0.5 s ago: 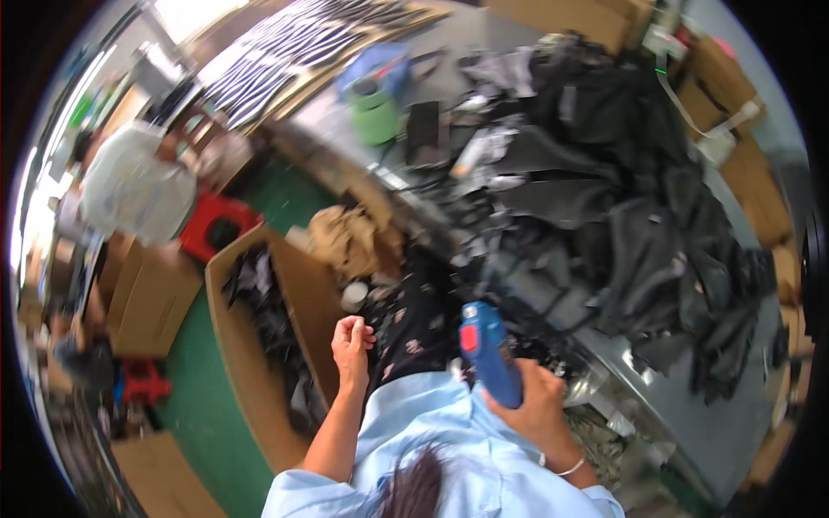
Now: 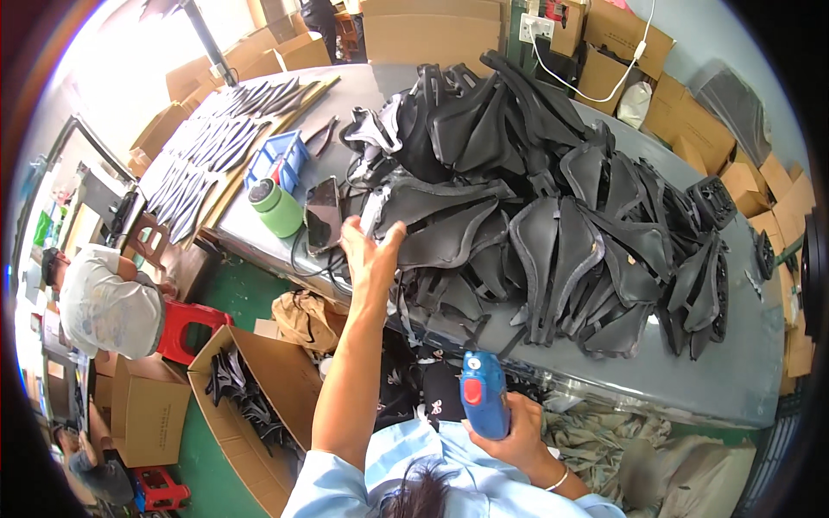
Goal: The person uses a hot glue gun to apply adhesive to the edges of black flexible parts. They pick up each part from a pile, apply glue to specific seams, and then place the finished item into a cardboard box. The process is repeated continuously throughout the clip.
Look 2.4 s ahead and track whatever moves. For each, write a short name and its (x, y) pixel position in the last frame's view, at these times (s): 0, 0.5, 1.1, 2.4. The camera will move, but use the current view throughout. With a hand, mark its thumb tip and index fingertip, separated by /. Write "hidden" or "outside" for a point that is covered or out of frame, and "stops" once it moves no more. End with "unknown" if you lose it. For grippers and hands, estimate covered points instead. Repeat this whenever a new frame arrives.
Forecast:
blue hot glue gun: (483, 394) (497, 373) (562, 344) (410, 401)
black flexible part: (435, 220) (469, 221) (406, 230) (337, 357)
left hand: (399, 233)/(369, 220) (444, 239)/(416, 218) (356, 227)/(349, 206) (318, 380)/(313, 353)
right hand: (467, 429)/(493, 400) (471, 413)/(496, 389) (517, 385)/(540, 365) (414, 443)/(436, 407)

